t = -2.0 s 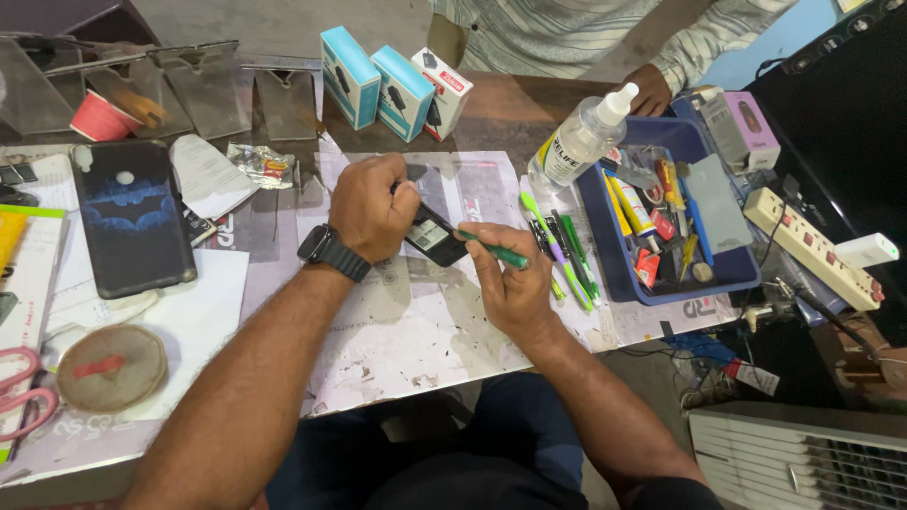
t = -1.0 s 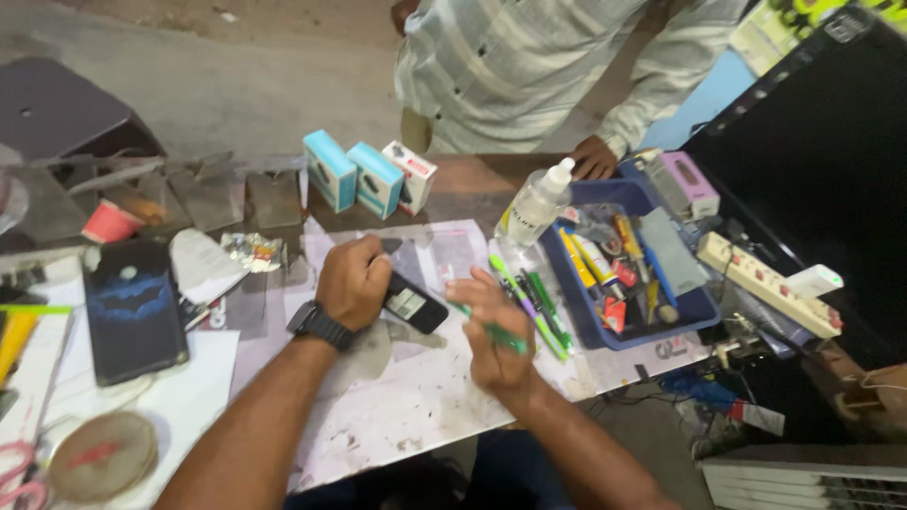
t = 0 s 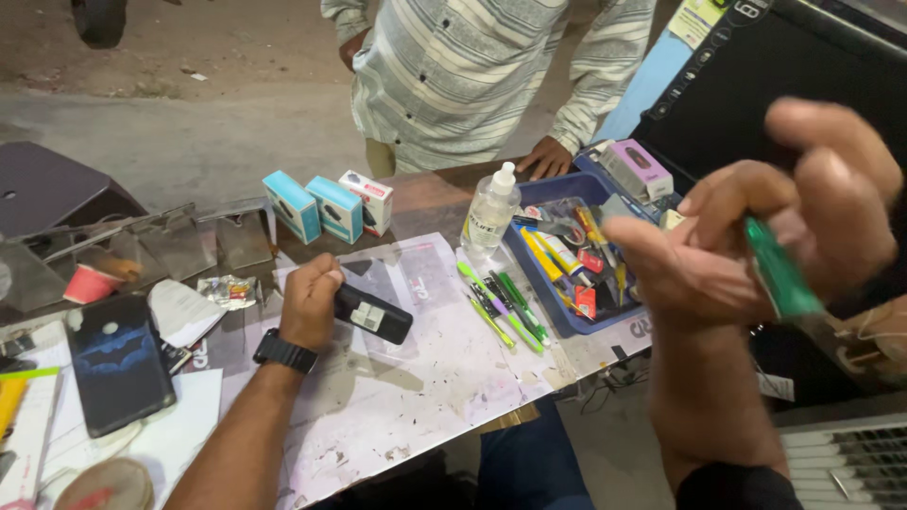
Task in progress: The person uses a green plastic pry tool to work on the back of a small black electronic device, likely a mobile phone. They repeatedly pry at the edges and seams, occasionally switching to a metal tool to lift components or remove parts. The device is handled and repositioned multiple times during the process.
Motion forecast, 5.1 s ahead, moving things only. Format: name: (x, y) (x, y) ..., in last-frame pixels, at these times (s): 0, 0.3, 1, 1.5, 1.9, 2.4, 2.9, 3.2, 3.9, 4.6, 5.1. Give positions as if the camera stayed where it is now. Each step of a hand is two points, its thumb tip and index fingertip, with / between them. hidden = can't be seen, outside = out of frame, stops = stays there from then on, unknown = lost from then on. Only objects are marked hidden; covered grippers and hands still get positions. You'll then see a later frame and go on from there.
small black mobile phone: (368, 315) (363, 320) (369, 324) (370, 322) (369, 322) (368, 319) (373, 311) (376, 295) (386, 323) (390, 329) (385, 331)
green-handled screwdriver: (777, 269) (603, 241) (444, 318) (428, 330) (430, 338) (420, 365) (424, 293) (430, 295) (413, 277) (423, 267) (420, 269)
left hand: (335, 274)/(334, 288) (334, 280)/(329, 289) (345, 285)/(334, 292) (347, 286)/(337, 292) (346, 284)/(335, 291) (347, 285)/(334, 292) (338, 269)/(349, 283) (357, 288)/(362, 248) (392, 322)/(391, 271) (390, 310)/(390, 283) (386, 309)/(389, 284)
right hand: (683, 239)/(817, 162) (614, 231)/(570, 198) (429, 325)/(435, 308) (406, 333)/(420, 315) (404, 339)/(421, 322) (396, 354)/(408, 339) (403, 305)/(401, 301) (414, 294)/(409, 298) (383, 300)/(383, 276) (389, 293)/(390, 282) (388, 294)/(390, 279)

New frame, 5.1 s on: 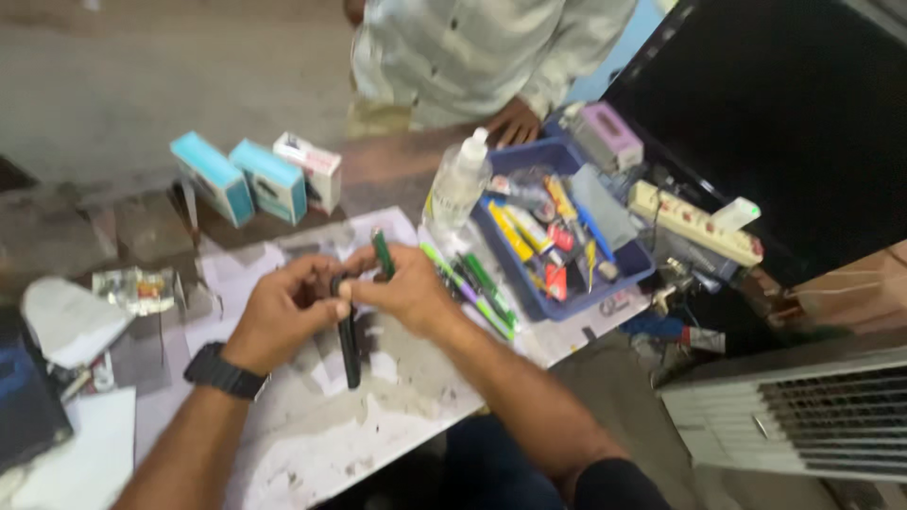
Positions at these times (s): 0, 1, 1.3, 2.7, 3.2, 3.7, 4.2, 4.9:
small black mobile phone: (347, 331) (325, 321) (329, 322) (336, 333) (328, 331) (320, 335) (325, 332) (314, 330)
green-handled screwdriver: (384, 258) (757, 141) hidden (389, 329) (599, 311) (520, 284) (489, 327) (426, 326)
left hand: (347, 307)/(349, 277) (315, 293)/(319, 264) (320, 294)/(325, 269) (321, 300)/(325, 276) (313, 303)/(320, 278) (306, 307)/(315, 279) (310, 306)/(318, 277) (303, 301)/(310, 277)
right hand: (349, 290)/(349, 271) (728, 134)/(733, 113) unknown

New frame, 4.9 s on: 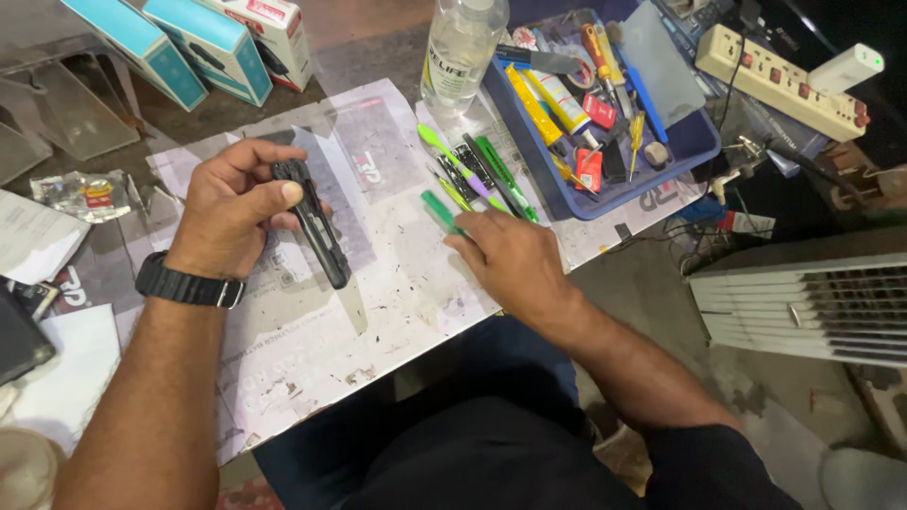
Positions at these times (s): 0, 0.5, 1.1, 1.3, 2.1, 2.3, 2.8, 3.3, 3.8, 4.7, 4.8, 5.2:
small black mobile phone: (313, 224) (311, 229) (313, 226) (313, 227) (313, 220) (306, 227) (290, 251) (288, 247) (298, 249) stops
green and purple toothbrush: (469, 174) (469, 174) (422, 185) (431, 190) stops
translucent yellow tester screwdriver: (567, 171) (567, 171) (567, 171) (567, 171) (567, 171) (567, 171) (567, 171) (601, 127) (563, 161) (580, 158) stops
left hand: (295, 189)/(301, 159) (292, 191)/(297, 165) (293, 187)/(297, 158) (294, 189)/(298, 160) (288, 193)/(300, 154) (278, 198)/(292, 160) (263, 219)/(281, 183) (256, 217)/(273, 184) (265, 215)/(281, 180) stops
right hand: (458, 238)/(467, 219) (464, 189)/(453, 150) (473, 197)/(426, 165) (492, 186)/(426, 120) (510, 230)/(511, 213) (538, 227)/(535, 207) (594, 166)/(589, 149) (608, 152)/(609, 119) (577, 172)/(567, 147) (593, 124)/(598, 99) (570, 135)/(577, 106) (553, 139)/(549, 73)

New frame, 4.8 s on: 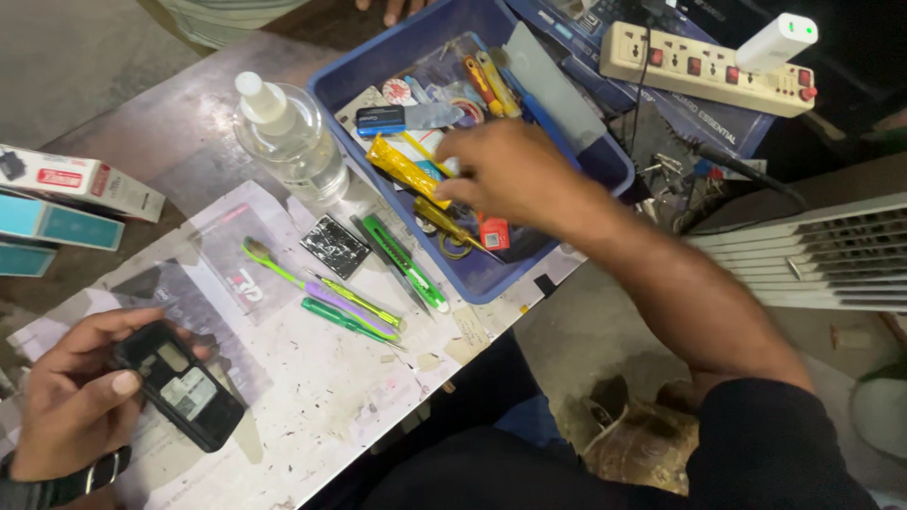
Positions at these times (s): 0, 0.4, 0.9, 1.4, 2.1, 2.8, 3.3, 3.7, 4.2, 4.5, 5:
small black mobile phone: (181, 387) (184, 383) (180, 389) (186, 379) (189, 379) (191, 383) (190, 380) (184, 371) (204, 369) (200, 344) (190, 394)
green utility knife: (404, 262) (404, 262) (404, 262) (404, 262) (404, 262) (404, 262) (382, 250) (382, 263) (357, 258) (356, 215) (341, 345)
yellow utility knife: (408, 171) (411, 169) (465, 179) (446, 226) (425, 235) stops
blue and black stick-shaped gadget: (380, 120) (380, 120) (380, 120) (380, 120) (397, 101) (391, 108) stops
left hand: (134, 377)/(156, 317) (141, 370)/(162, 313) (134, 378)/(157, 319) (135, 367)/(159, 311) (140, 365)/(166, 313) (146, 370)/(166, 315) (148, 363)/(159, 313) (151, 347)/(160, 307) (166, 341)/(175, 301) (161, 312)/(172, 272) (159, 358)/(148, 328)
right hand: (448, 196)/(450, 162) (434, 202)/(412, 132) (484, 220)/(458, 145) (459, 222)/(449, 198) (428, 118)/(426, 91) (452, 262)/(443, 237) (401, 291)/(407, 283) (403, 302)/(407, 292) (395, 253)/(386, 244) (390, 203)/(385, 196) (153, 420)/(150, 428)

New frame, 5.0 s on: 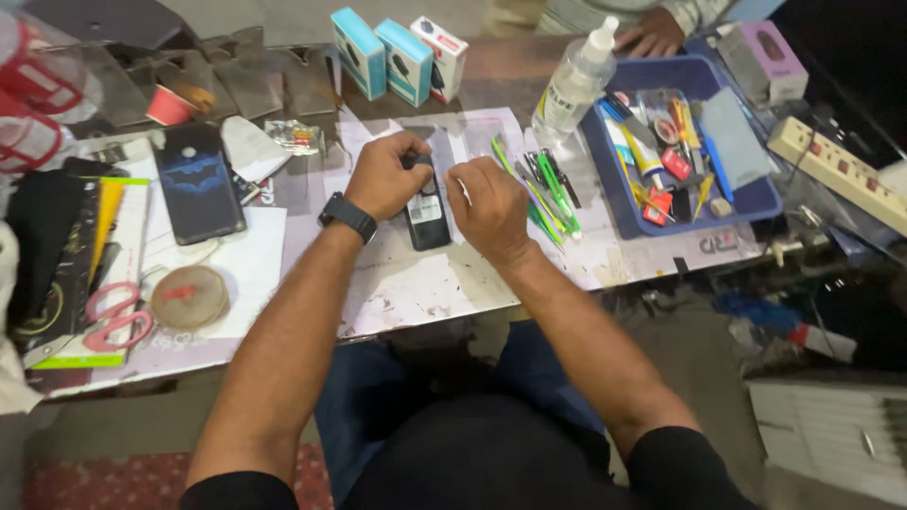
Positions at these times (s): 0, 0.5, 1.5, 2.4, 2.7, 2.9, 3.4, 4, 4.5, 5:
left hand: (422, 172)/(424, 154) (429, 189)/(430, 169) (407, 165)/(388, 116) (398, 211)/(349, 110) (396, 210)/(350, 124) (399, 207)/(352, 123) (404, 208)/(340, 118) (407, 195)/(398, 181) (403, 189)/(390, 171) (446, 190)/(401, 176)
right hand: (450, 178)/(457, 175) (449, 178)/(462, 158) (460, 197)/(501, 134) (482, 214)/(557, 119) (516, 129)/(675, 51) (423, 189)/(492, 77) (469, 218)/(547, 136) (561, 175)/(555, 160) (577, 178)/(568, 168) (567, 190)/(569, 191)

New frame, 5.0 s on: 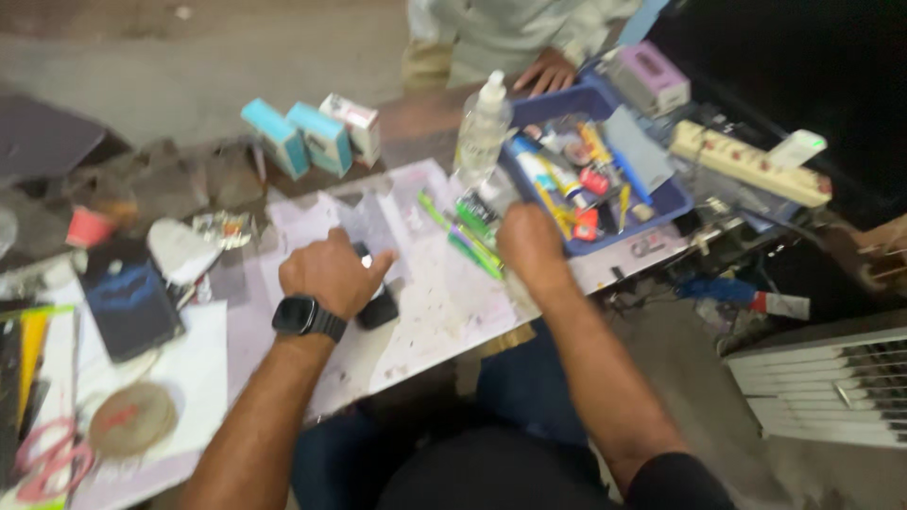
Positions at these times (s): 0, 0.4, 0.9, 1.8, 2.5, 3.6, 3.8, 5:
small black mobile phone: (371, 290) (374, 299) (351, 276) (359, 262) (364, 257) (363, 265) (370, 267) (370, 254)
thin dark metal pry tool: hidden hidden (391, 207) (398, 228) (391, 259) (395, 237) stops
left hand: (387, 258)/(340, 252) (386, 264)/(347, 259) (360, 243)/(333, 243) (359, 233)/(356, 230) (369, 230)/(348, 213) (365, 221)/(356, 231) (369, 222)/(362, 232) (353, 233)/(374, 211)
right hand: (511, 227)/(513, 228) (466, 267)/(454, 251) (394, 228)/(387, 195) (390, 234)/(387, 223) (377, 261)/(377, 254) (392, 241)/(399, 227) (395, 237)/(402, 217) (383, 232)/(386, 231)

